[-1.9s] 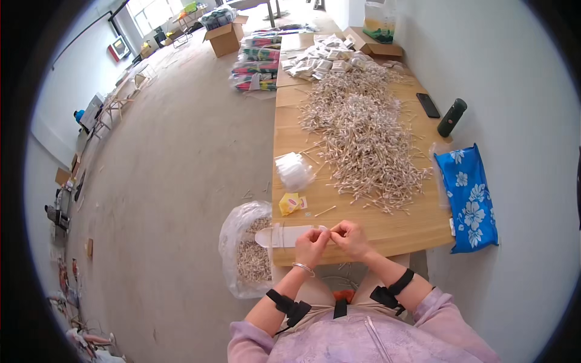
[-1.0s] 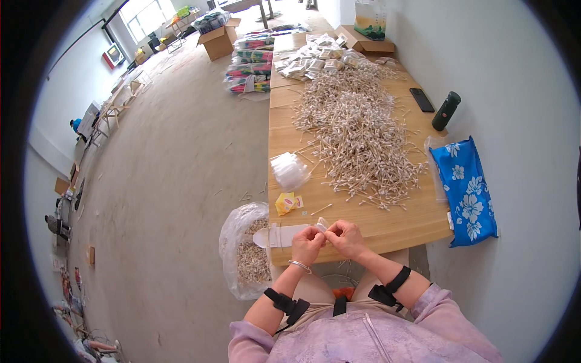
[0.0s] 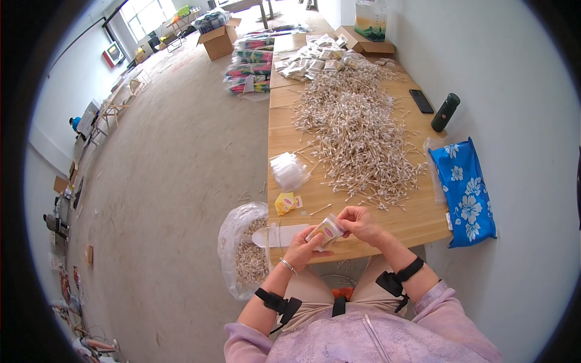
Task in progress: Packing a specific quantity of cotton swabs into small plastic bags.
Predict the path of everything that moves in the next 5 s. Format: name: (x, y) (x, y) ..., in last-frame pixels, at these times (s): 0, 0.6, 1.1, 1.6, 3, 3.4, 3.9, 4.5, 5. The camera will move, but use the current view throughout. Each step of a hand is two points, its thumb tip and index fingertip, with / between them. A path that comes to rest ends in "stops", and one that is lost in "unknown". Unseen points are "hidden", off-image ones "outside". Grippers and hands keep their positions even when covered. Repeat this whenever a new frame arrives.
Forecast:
left hand: (322, 234)/(325, 227) (323, 238)/(328, 235) (323, 242)/(328, 239) (326, 242)/(328, 239) (327, 235)/(322, 227) stops
right hand: (337, 221)/(337, 222) (339, 227)/(337, 224) (338, 231)/(336, 229) (340, 234)/(335, 230) (332, 239)/(328, 232) (332, 240)/(328, 233) (328, 242)/(324, 231) (331, 242)/(325, 234) (331, 238)/(328, 230)

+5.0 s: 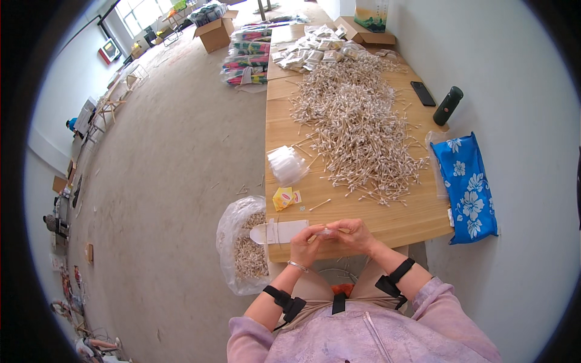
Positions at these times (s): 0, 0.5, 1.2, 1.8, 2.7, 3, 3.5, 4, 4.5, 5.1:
filled packet of cotton swabs: (327, 233) (325, 234) (324, 233) (323, 233) (325, 235) (325, 234) (323, 232) (329, 231) (331, 237) (335, 156)
left hand: (323, 235)/(321, 228) (322, 232)/(322, 231) (320, 236)/(317, 232) (320, 234)/(318, 234) (322, 234)/(322, 233) (320, 231)/(320, 232) (318, 229)/(319, 229) (316, 232)/(312, 219) (328, 241)/(331, 232) (310, 242)/(308, 234)
right hand: (331, 234)/(328, 226) (329, 230)/(329, 229) (328, 231)/(329, 227) (327, 234)/(328, 232) (328, 234)/(331, 232) (328, 229)/(330, 230) (327, 226)/(330, 228) (329, 214)/(331, 219) (327, 218)/(329, 223) (351, 148)/(348, 153)

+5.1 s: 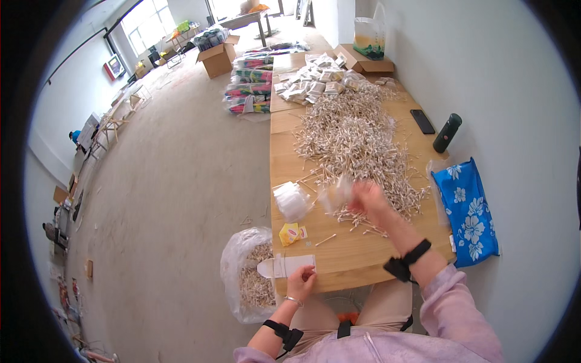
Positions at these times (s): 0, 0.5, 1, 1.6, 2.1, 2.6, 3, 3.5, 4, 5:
small clear plastic bag: hidden hidden (290, 207) (292, 236) (270, 254) (254, 262) (257, 268) stops
left hand: (315, 275)/(312, 267) (315, 277)/(312, 271) (317, 278)/(314, 271) (299, 259)/(294, 252) (278, 260)/(277, 258) (256, 261)/(258, 262) (256, 268)/(249, 269) (262, 266)/(261, 262) stops
right hand: (353, 186)/(350, 190) (314, 212)/(318, 208) (296, 214)/(304, 204) (303, 238)/(307, 239) (283, 256)/(286, 254) (272, 258)/(272, 260) (265, 257)/(267, 259) (263, 261)/(266, 263) (262, 264)/(266, 266) (266, 261)/(270, 264)

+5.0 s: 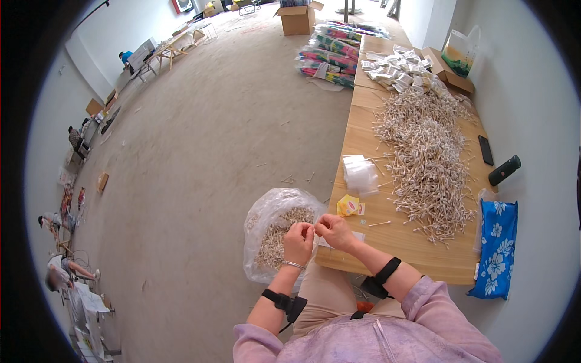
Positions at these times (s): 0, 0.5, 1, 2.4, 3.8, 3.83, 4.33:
left hand: (312, 228)/(311, 227) (307, 223)/(303, 224) (314, 229)/(302, 224) (304, 238)/(304, 240) (362, 242)/(365, 227) (364, 241)/(367, 228) (372, 240)/(373, 240)
right hand: (317, 225)/(318, 229) (319, 228)/(324, 231) (320, 219)/(323, 216) (316, 227)/(314, 225) (380, 235)/(382, 230) (379, 235)/(381, 230) (427, 209)/(446, 193)

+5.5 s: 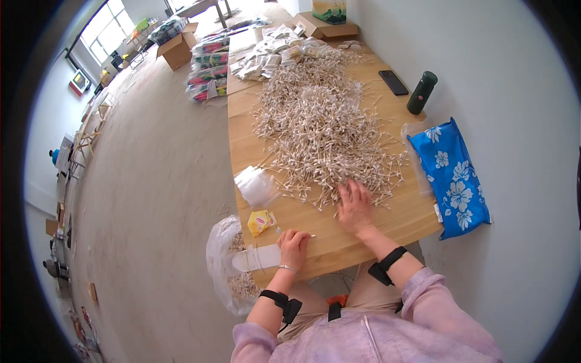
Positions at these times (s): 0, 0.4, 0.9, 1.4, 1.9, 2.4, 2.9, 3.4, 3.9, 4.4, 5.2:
small bunch of cotton swabs: hidden hidden hidden (284, 168) (291, 204) (292, 202) (307, 224) (318, 225) (315, 234) stops
left hand: (307, 239)/(307, 237) (308, 239)/(310, 237) (310, 240)/(311, 238) (312, 243)/(314, 240) (312, 240)/(312, 236) (310, 240)/(311, 233) (310, 241)/(311, 236) (307, 237)/(306, 225) (309, 239)/(308, 236) (307, 236)/(305, 225) (307, 236)/(307, 234)
right hand: (344, 204)/(341, 184) (331, 214)/(323, 199) (288, 183)/(280, 175) (287, 166)/(283, 163) (291, 218)/(290, 207) (283, 224)/(288, 208) (314, 226)/(310, 225) (327, 227)/(316, 218) (332, 213)/(329, 209) (326, 233)/(318, 218) (335, 212)/(333, 210)

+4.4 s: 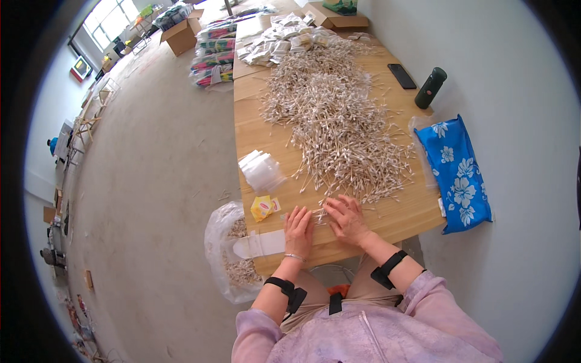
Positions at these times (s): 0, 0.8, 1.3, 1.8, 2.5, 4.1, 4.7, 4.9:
small bunch of cotton swabs: (319, 216) (322, 218) (318, 216) (320, 222) (307, 233) (317, 219) (301, 232) (301, 223)
left hand: (311, 223)/(311, 212) (312, 223)/(312, 221) (314, 225)/(305, 209) (320, 233)/(310, 213) (291, 220)/(293, 210) (311, 225)/(305, 211) (284, 224)/(284, 213) (284, 222)/(286, 212)
right hand: (332, 221)/(325, 205) (341, 200)/(339, 198) (331, 212)/(325, 207) (336, 214)/(333, 201) (310, 251)/(316, 218) (329, 218)/(329, 205) (307, 255)/(310, 222) (305, 241)/(308, 210)

